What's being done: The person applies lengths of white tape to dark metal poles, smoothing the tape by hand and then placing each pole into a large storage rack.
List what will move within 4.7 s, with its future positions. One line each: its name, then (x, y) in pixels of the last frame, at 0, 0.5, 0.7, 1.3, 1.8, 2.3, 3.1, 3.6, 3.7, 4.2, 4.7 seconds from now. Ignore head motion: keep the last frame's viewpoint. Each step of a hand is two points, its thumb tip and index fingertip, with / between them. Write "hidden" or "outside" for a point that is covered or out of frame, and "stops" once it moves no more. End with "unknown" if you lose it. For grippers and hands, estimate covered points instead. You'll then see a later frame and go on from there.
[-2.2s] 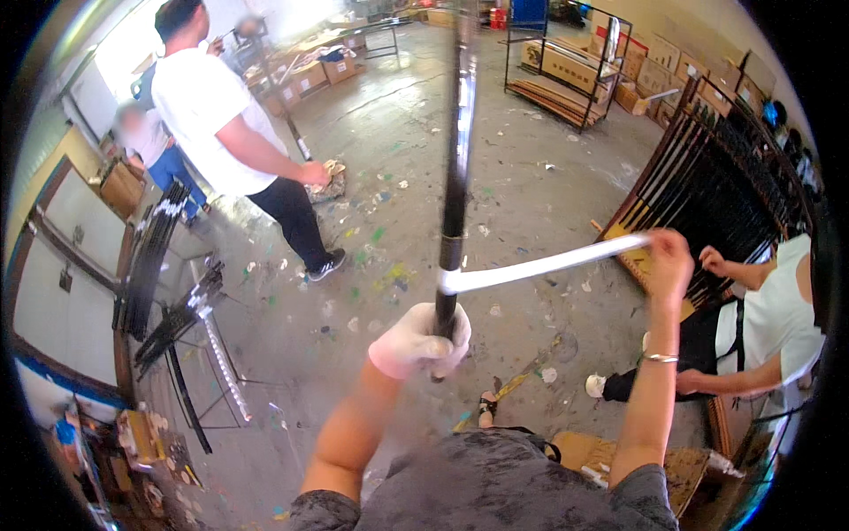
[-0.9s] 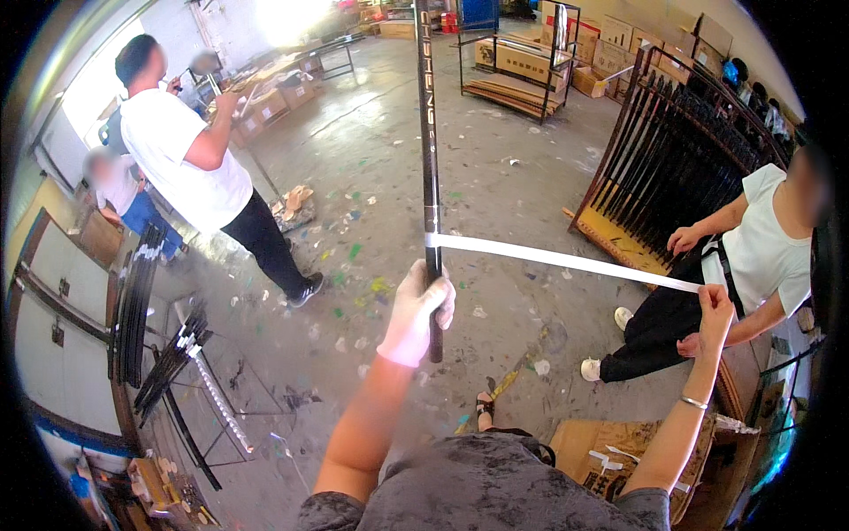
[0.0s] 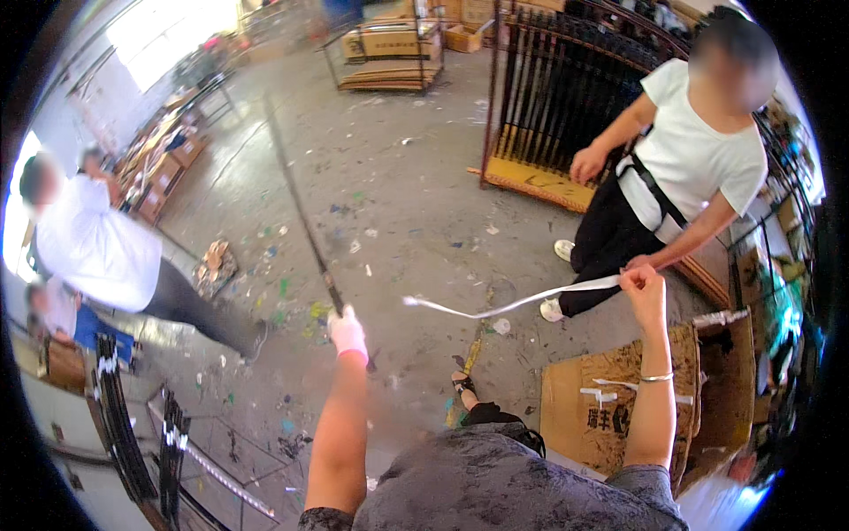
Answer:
dark metal pole: (308, 228) (451, 279) (502, 255) (528, 193) hidden hidden hidden hidden hidden hidden hidden
white tape strip: (511, 307) (643, 370) (651, 372) (646, 385) stops
left hand: (347, 305)/(348, 310) (443, 263)/(445, 269) (492, 242)/(497, 246) (552, 221)/(559, 235) (401, 364)/(413, 368) (361, 394)/(375, 390) (345, 406)/(361, 399) (362, 412)/(360, 400) (356, 405)/(362, 398) (350, 399)/(367, 395) (320, 385)/(300, 380)
right hand: (624, 281)/(628, 283) (683, 389)/(687, 391) (691, 391)/(696, 394) (708, 375)/(712, 375) (695, 314)/(700, 314) (539, 343)/(542, 340) (518, 361)/(520, 361) (532, 376)/(536, 379) (533, 376)/(537, 379) (527, 378)/(533, 381) (528, 383)/(534, 385)

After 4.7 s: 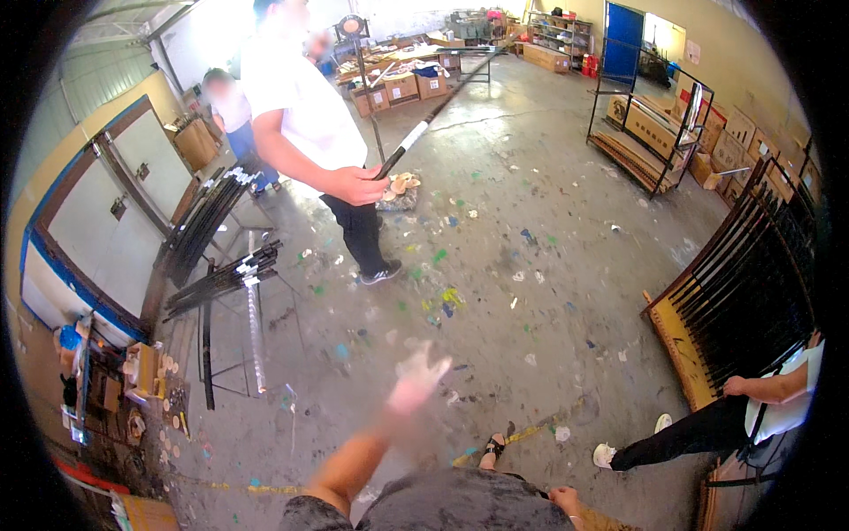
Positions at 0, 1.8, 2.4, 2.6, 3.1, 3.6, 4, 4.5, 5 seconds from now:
dark metal pole: (438, 109) (582, 178) (596, 191) (544, 209) (615, 226) (588, 229) (597, 234) (589, 224) (584, 217)
white tape strip: (414, 135) (537, 249) (552, 274) (569, 323) (644, 351) (648, 356) (650, 361) (650, 361) (649, 369)
left hand: (445, 362)/(431, 344) (534, 311)/(533, 301) (558, 331)/(551, 321) (520, 373)/(521, 361) (556, 345)/(563, 338) (559, 345)/(560, 335) (557, 331)/(561, 328) (560, 317)/(561, 315) (559, 308)/(561, 309)
right hand: (549, 490)/(550, 496) (552, 306)/(557, 303) (560, 329)/(571, 323) (657, 310)/(660, 310) (734, 400)/(732, 406) (745, 418)/(743, 424) (747, 432)/(745, 437) (748, 442)/(747, 446) (741, 461)/(740, 464)

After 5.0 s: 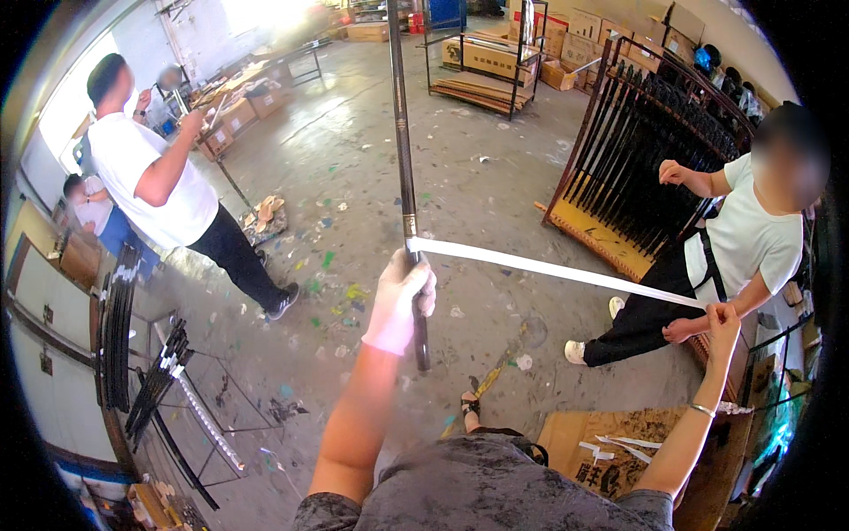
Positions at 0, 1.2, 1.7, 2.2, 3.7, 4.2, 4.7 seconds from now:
dark metal pole: (405, 166) (490, 263) (585, 283) (612, 222) hidden hidden hidden
white tape strip: (564, 271) (643, 439) (649, 441) (643, 444) hidden hidden hidden
left hand: (423, 263)/(428, 263) (498, 266)/(499, 272) (576, 270)/(582, 267) (564, 298)/(568, 308) (370, 407)/(380, 400) (354, 409)/(375, 406) (364, 408)/(374, 407)
right hand: (712, 308)/(713, 310) (685, 463)/(686, 467) (687, 467)/(690, 470) (695, 466)/(698, 469) (520, 393)/(521, 397) (534, 417)/(535, 421) (523, 400)/(525, 402)

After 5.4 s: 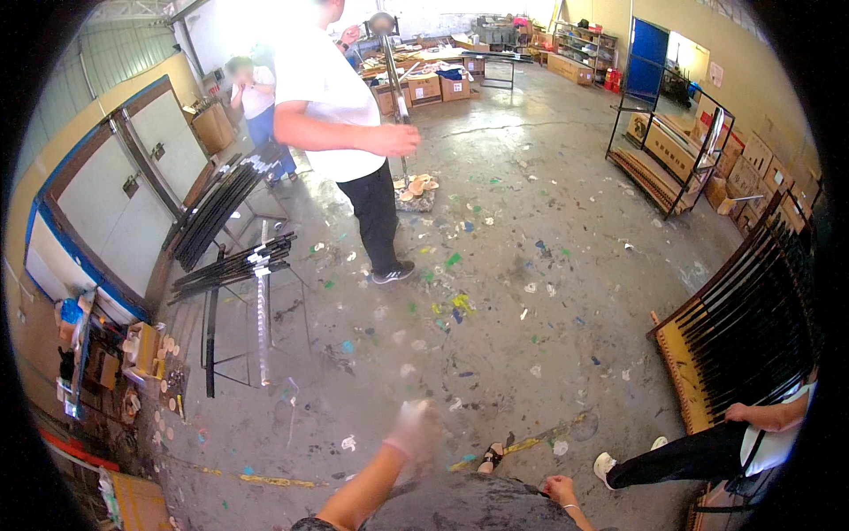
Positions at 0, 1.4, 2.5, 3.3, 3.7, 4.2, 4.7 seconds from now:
dark metal pole: (394, 82) (589, 143) (571, 188) (543, 204) (534, 241) (585, 253) (593, 249)
white tape strip: hidden (471, 186) (538, 270) (517, 299) (617, 339) (643, 370) (649, 383)
left hand: (429, 403)/(436, 404) (457, 208)/(435, 205) (530, 332)/(528, 313) (520, 358)/(518, 344) (506, 382)/(506, 371) (544, 364)/(545, 364) (548, 356)/(548, 356)
right hand: (548, 479)/(546, 481) (572, 445)/(575, 444) (545, 334)/(552, 333) (527, 344)/(532, 338) (734, 366)/(734, 367) (738, 432)/(737, 434) (740, 458)/(737, 462)

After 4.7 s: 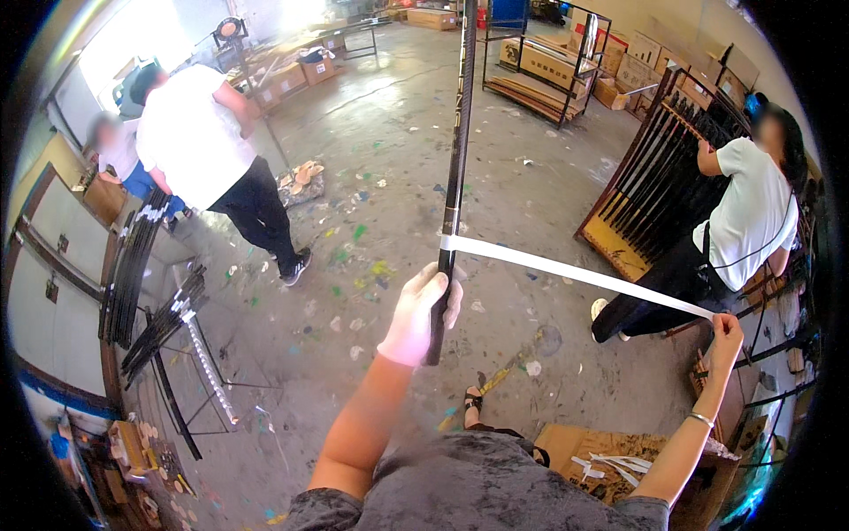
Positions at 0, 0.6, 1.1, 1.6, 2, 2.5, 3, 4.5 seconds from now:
dark metal pole: (458, 159) (469, 161) (424, 208) (466, 285) (475, 308) (496, 318) (502, 327) (534, 334)
white tape strip: (581, 273) (593, 289) (606, 395) (647, 447) stops
left hand: (451, 279)/(453, 279) (468, 270)/(466, 271) (437, 287)/(433, 292) (466, 297)/(473, 311) (472, 308)/(479, 322) (496, 316)/(500, 332) (506, 324)/(512, 338) (524, 329)/(532, 342)
right hand: (719, 315)/(718, 320) (722, 343)/(721, 348) (700, 421)/(702, 425) (693, 468)/(696, 471) (694, 469)/(702, 465) (532, 380)/(537, 368) (523, 378)/(525, 368) (536, 389)/(536, 374)

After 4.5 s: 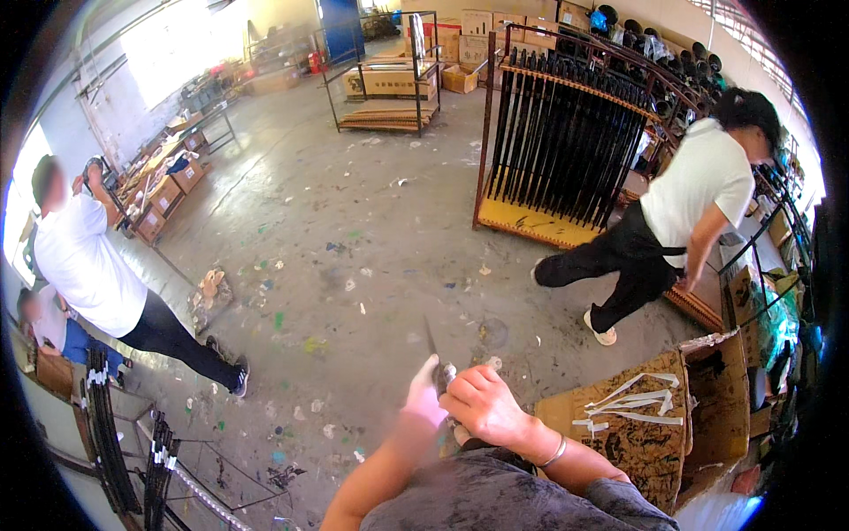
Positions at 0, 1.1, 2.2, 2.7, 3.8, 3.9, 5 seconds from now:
dark metal pole: (438, 361) (542, 257) (548, 109) (529, 94) (507, 86) stops
left hand: (433, 356)/(446, 365) (496, 295)/(509, 304) (406, 211)/(410, 215) (433, 195)/(439, 205) (442, 187)/(448, 195) (440, 185)/(446, 192) (436, 186)/(441, 197)
right hand: (459, 413)/(449, 401) (564, 284)/(564, 271) (571, 92)/(574, 89) (544, 76)/(546, 74) (514, 68)/(516, 66) (513, 67)/(516, 65) (511, 61)/(510, 59)

